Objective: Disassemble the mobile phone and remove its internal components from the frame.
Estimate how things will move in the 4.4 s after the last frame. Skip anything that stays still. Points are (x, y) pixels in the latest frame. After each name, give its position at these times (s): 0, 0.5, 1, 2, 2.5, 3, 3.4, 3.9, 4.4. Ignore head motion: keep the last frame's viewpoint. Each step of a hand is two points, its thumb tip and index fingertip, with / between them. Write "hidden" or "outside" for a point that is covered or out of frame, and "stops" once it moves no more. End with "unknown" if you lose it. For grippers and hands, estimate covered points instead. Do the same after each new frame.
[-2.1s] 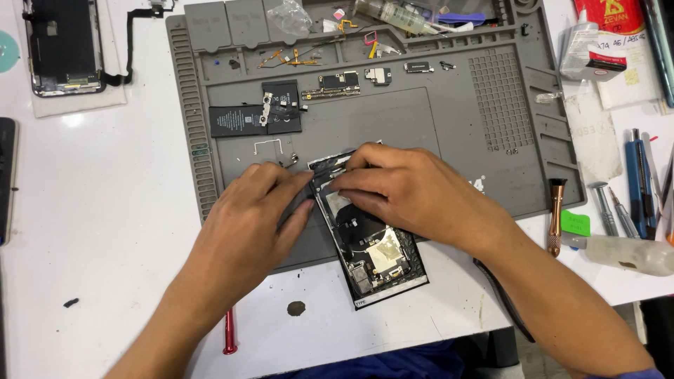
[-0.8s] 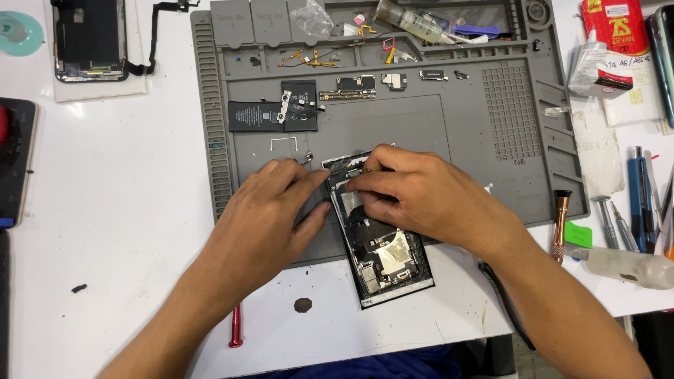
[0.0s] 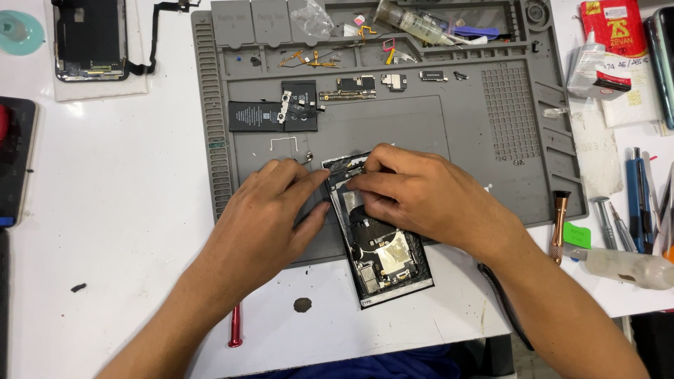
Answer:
left hand: (324, 206)/(326, 171) (351, 244)/(346, 185) (361, 261)/(357, 250) (339, 249)/(338, 184) (344, 248)/(347, 216) (345, 250)/(337, 219) (348, 255)/(339, 218) (334, 178)/(334, 159) (336, 175)/(342, 173)
right hand: (366, 193)/(354, 186) (353, 193)/(347, 182) (359, 193)/(346, 182) (350, 213)/(344, 183) (362, 187)/(353, 161) (364, 185)/(358, 166) (358, 183)/(360, 168) (362, 175)/(361, 169) (360, 176)/(353, 161)

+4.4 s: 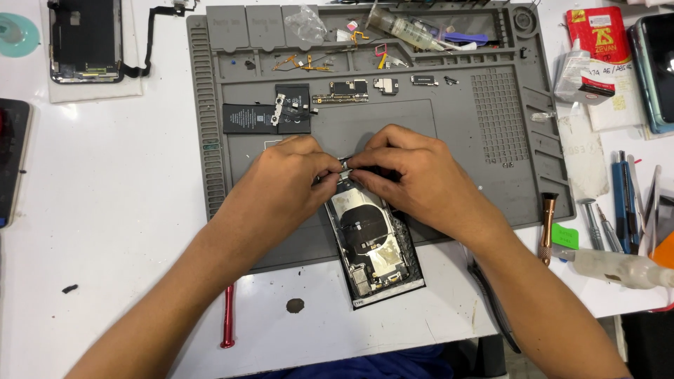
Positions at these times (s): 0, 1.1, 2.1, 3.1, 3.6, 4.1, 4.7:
left hand: (332, 176)/(338, 174) (337, 176)/(341, 172) (336, 174)/(338, 170) (339, 179)/(339, 171) (339, 179)/(340, 168) (327, 193)/(345, 178) (344, 184)/(342, 169)
right hand: (355, 177)/(348, 163) (355, 165)/(350, 162) (357, 172)/(351, 161) (355, 181)/(348, 163) (357, 177)/(349, 162) (354, 175)/(351, 162) (377, 159)/(370, 145)

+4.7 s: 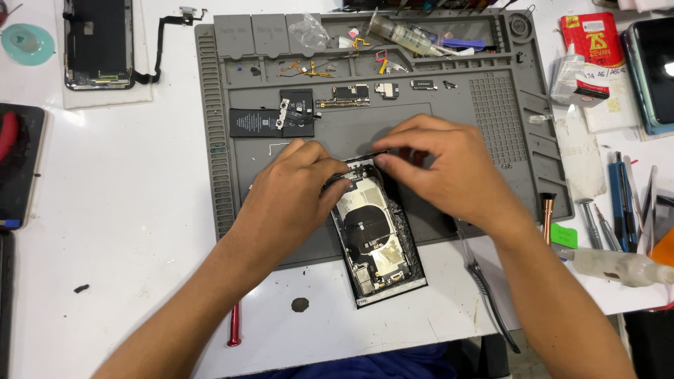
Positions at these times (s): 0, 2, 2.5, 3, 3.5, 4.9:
silver precision screwdriver: (590, 224) hidden (403, 239) (388, 268) (388, 273) (436, 249)
right hand: (377, 159)/(370, 146) outside (385, 243)/(377, 230) (365, 279)/(374, 252) (374, 274)/(374, 258) (439, 260)/(422, 234)

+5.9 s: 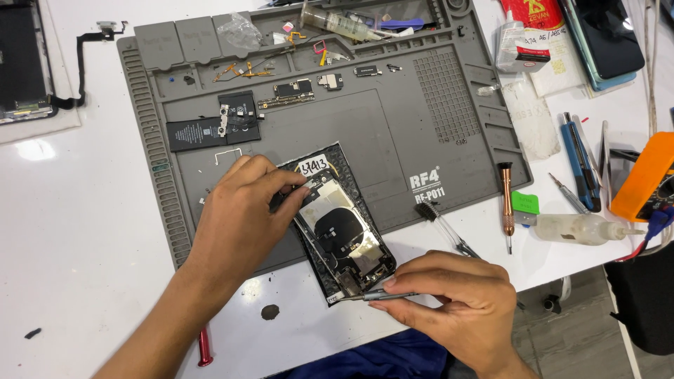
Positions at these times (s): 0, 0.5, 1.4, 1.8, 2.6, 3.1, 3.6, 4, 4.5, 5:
silver precision screwdriver: (392, 296) (393, 303) outside (595, 198) hidden hidden hidden hidden hidden hidden
dark metal tweezers: (570, 196) (570, 196) (570, 196) (570, 196) (585, 168) (483, 147) (479, 154) stops
right hand: (372, 308)/(388, 285) (369, 315)/(385, 288) (630, 209)/(638, 188) (601, 225)/(584, 201) (550, 167)/(550, 162) (492, 155)/(464, 140) (492, 162)/(454, 145) (494, 166)/(457, 151) (491, 166)/(484, 147) (496, 163)/(489, 145)

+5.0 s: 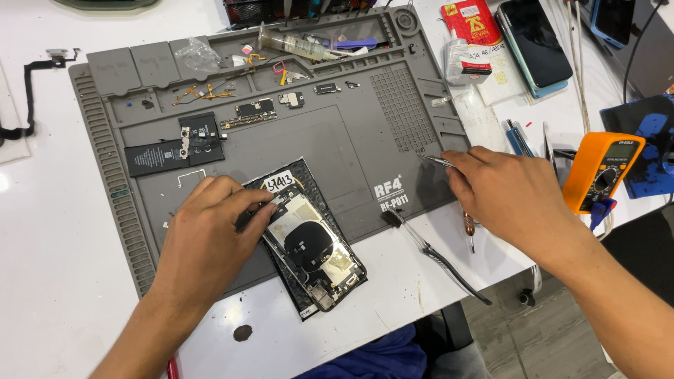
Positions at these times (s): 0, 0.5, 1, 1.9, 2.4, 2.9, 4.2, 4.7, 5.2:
dark metal tweezers: (444, 163) (448, 168) (363, 231) (339, 237) (338, 233) (339, 234) (324, 239) stops
left hand: (270, 209)/(271, 199) (272, 211)/(269, 200) (310, 237)/(307, 207) (302, 216)/(299, 226) (298, 215)/(295, 227) (298, 215)/(294, 227) (272, 212)/(276, 213) stops
right hand: (455, 169)/(448, 153) (457, 177)/(449, 158) (368, 237)/(359, 222) (352, 244)/(341, 229) (348, 243)/(338, 224) (348, 245)/(336, 223) (313, 239)/(310, 221) stops

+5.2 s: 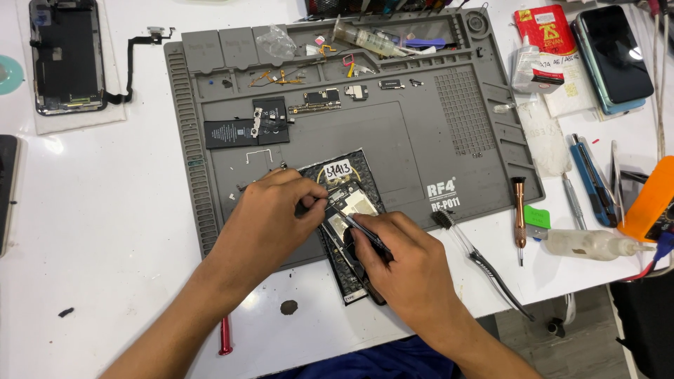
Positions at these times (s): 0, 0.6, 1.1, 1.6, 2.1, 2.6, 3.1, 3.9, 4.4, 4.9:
left hand: (321, 203)/(323, 205) (320, 205)/(326, 199) (318, 204)/(325, 200) (319, 204)/(325, 200) (319, 205)/(326, 201) (324, 211)/(328, 198) (324, 204)/(324, 203) (322, 197)/(317, 201) (326, 196)/(329, 193) (332, 201)/(337, 195)

